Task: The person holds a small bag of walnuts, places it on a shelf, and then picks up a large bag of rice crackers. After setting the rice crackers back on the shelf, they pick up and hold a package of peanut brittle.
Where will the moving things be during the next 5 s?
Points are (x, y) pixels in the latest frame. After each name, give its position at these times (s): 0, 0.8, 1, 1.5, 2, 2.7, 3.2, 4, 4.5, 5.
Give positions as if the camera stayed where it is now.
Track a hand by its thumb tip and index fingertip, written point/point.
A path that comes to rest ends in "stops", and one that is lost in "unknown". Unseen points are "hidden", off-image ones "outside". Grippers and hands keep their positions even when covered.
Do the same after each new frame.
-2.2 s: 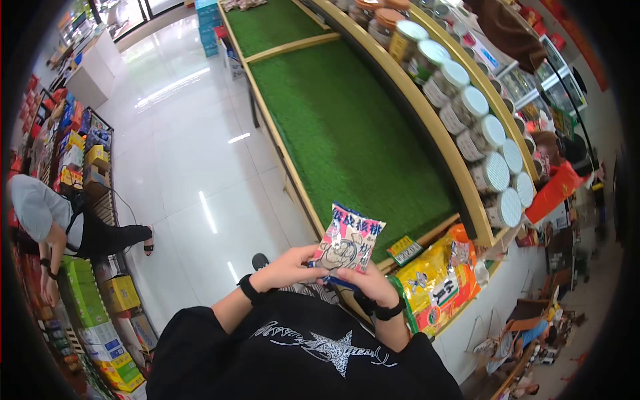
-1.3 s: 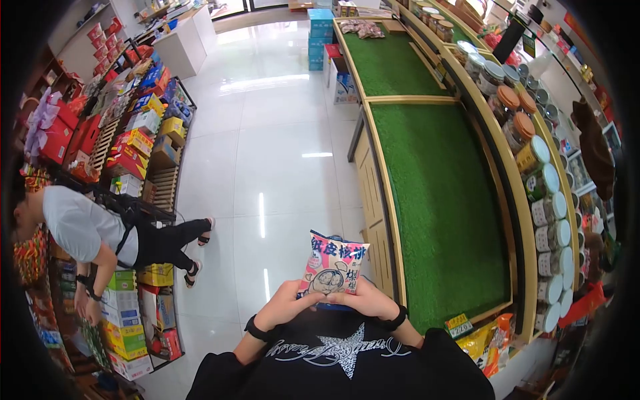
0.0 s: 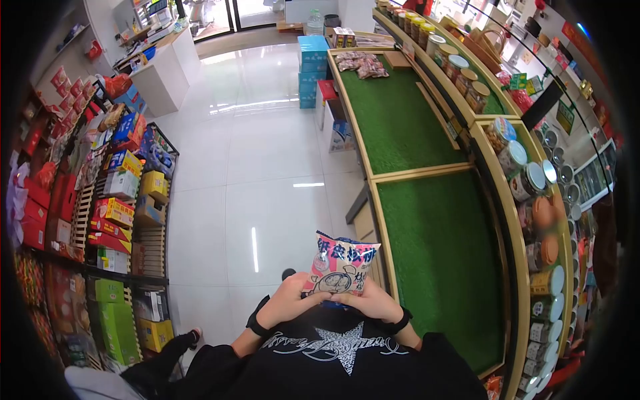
small pink and blue walnut bag: (341, 268) (277, 191) (293, 158) (330, 119) (327, 91) (295, 61) (315, 41) (344, 37) (349, 60) (359, 72)
left hand: (327, 295)/(327, 288) (271, 210)/(274, 203) (288, 175)/(288, 169) (325, 128)/(328, 130) (318, 99)/(321, 104) (285, 66)/(288, 68) (308, 44)/(309, 46) (338, 39)/(340, 39) (346, 58)/(349, 60) (358, 72)/(360, 71)
right hand: (336, 296)/(329, 285) (274, 214)/(276, 211) (291, 176)/(291, 174) (336, 124)/(331, 129) (329, 92)/(326, 96) (301, 56)/(299, 61) (321, 37)/(318, 42) (352, 40)/(355, 41) (345, 60)/(351, 64) (356, 73)/(362, 77)

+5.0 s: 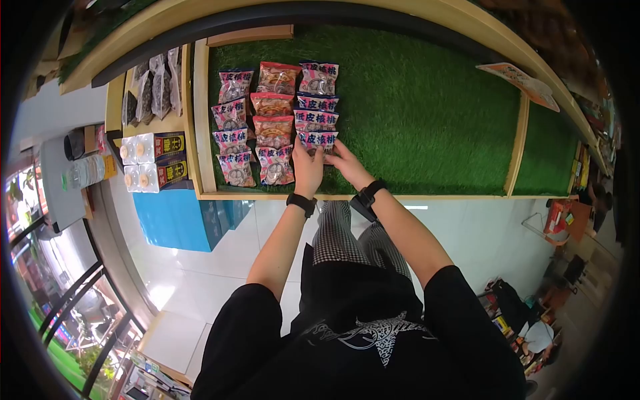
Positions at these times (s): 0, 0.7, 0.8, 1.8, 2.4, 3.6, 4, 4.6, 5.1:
left hand: (321, 149)/(297, 135) (369, 221)/(350, 197) (411, 238)/(400, 214) (520, 309)/(519, 307) (559, 269)/(555, 269) (567, 270)/(565, 269) (579, 253)/(577, 252) (586, 231)/(585, 230) (590, 232)/(588, 230)
right hand: (325, 156)/(324, 137) (453, 249)/(449, 241) (476, 268)/(474, 260) (502, 333)/(501, 326) (542, 313)/(542, 304) (554, 293)/(555, 288) (567, 276)/(567, 273) (577, 253)/(577, 250) (581, 249)/(581, 246)

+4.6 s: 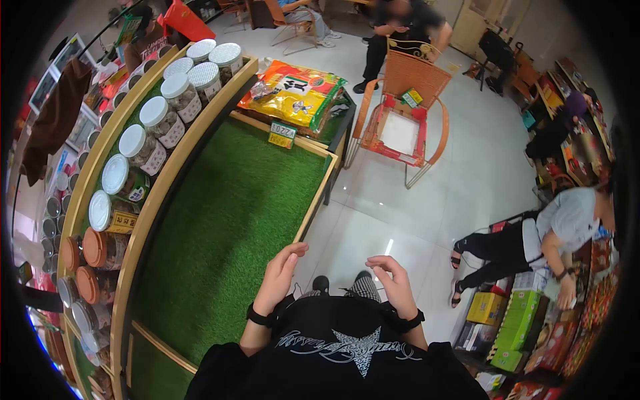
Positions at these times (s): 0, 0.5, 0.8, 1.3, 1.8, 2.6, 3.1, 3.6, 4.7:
small pink and blue walnut bag: (259, 90) (259, 90) (259, 90) (259, 90) (259, 90) (259, 90) (260, 90) (316, 135) (407, 271)
left hand: (296, 256)/(304, 246) (339, 183)/(344, 178) (371, 161)/(371, 154) (345, 117)/(342, 115) (308, 97)/(307, 95) (270, 89)/(269, 95) (260, 97)/(253, 104) (323, 138)/(308, 143) (416, 270)/(405, 287)
right hand: (375, 269)/(371, 261) (407, 189)/(401, 184) (429, 153)/(422, 151) (391, 122)/(385, 120) (359, 97)/(354, 97) (292, 68)/(288, 75) (272, 86)/(268, 92) (321, 122)/(318, 131) (406, 262)/(399, 271)

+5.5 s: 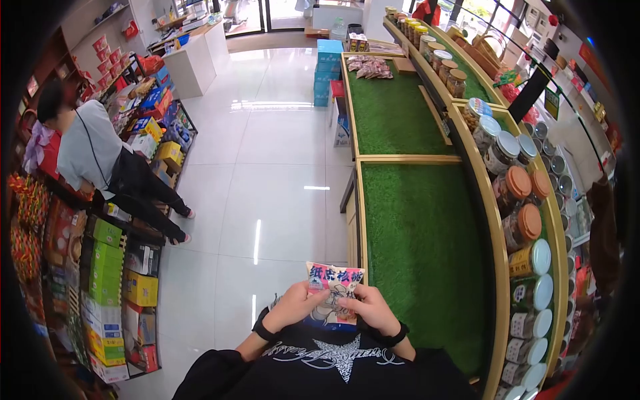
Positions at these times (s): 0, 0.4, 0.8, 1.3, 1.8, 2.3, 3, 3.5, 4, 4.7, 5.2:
small pink and blue walnut bag: (333, 294) (333, 249) (303, 176) (283, 138) (309, 88) (318, 81) (296, 49) (292, 45) (316, 28) (347, 36) (351, 34)
left hand: (326, 293)/(327, 289) (327, 237)/(329, 249) (293, 167)/(295, 174) (277, 133)/(281, 139) (305, 83)/(308, 89) (313, 75)/(315, 81) (289, 50)/(291, 56) (286, 47)/(289, 54) (306, 26)/(313, 33) (340, 33)/(342, 35) (345, 33)/(350, 34)
right hand: (340, 300)/(339, 298) (340, 252)/(339, 256) (304, 183)/(307, 183) (287, 136)/(292, 141) (313, 81)/(318, 87) (322, 76)/(324, 83) (296, 50)/(296, 55) (294, 42)/(295, 48) (319, 27)/(319, 32) (344, 38)/(344, 43) (348, 36)/(353, 39)

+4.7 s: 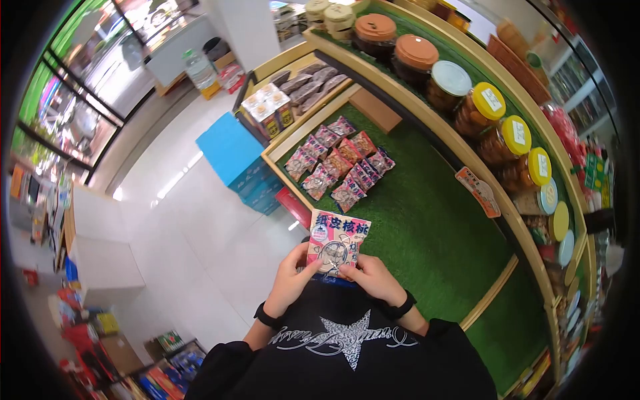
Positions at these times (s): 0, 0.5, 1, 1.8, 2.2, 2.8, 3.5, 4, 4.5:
small pink and blue walnut bag: (336, 246) (325, 207) (341, 212) (339, 203) (337, 201) (337, 201) (337, 201) hidden hidden
left hand: (320, 261)/(318, 247) (308, 215)/(310, 193) (321, 209)/(333, 192) (331, 199)/(334, 193) (334, 207)/(338, 205) (372, 286)/(375, 288) outside outside outside
right hand: (342, 269)/(343, 267) (331, 232)/(341, 218) (342, 233)/(352, 226) (334, 211)/(347, 211) (338, 231)/(346, 234) (384, 342)/(385, 335) outside outside outside

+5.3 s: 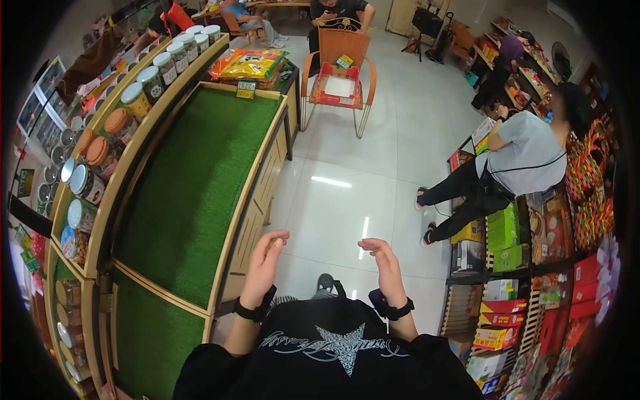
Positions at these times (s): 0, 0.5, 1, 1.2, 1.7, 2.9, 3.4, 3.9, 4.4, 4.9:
large yellow and orange rice cracker bag: (249, 64) (249, 64) (249, 64) (249, 64) (249, 64) (249, 64) (249, 64) (248, 65) (247, 83) (258, 84)
left hand: (280, 241)/(287, 235) (295, 196)/(302, 195) (273, 112)/(280, 114) (270, 110)/(276, 112) (278, 86)/(280, 89) (267, 47)/(267, 49) (253, 53)/(250, 57) (251, 61)/(253, 67) (253, 75)/(256, 80) (263, 76)/(266, 82)
right hand: (378, 251)/(366, 242) (378, 204)/(367, 200) (352, 116)/(346, 119) (331, 119)/(328, 113) (326, 84)/(323, 82) (309, 40)/(305, 42) (286, 41)/(283, 44) (274, 32)/(271, 35) (277, 58)/(277, 60) (287, 57)/(287, 63)

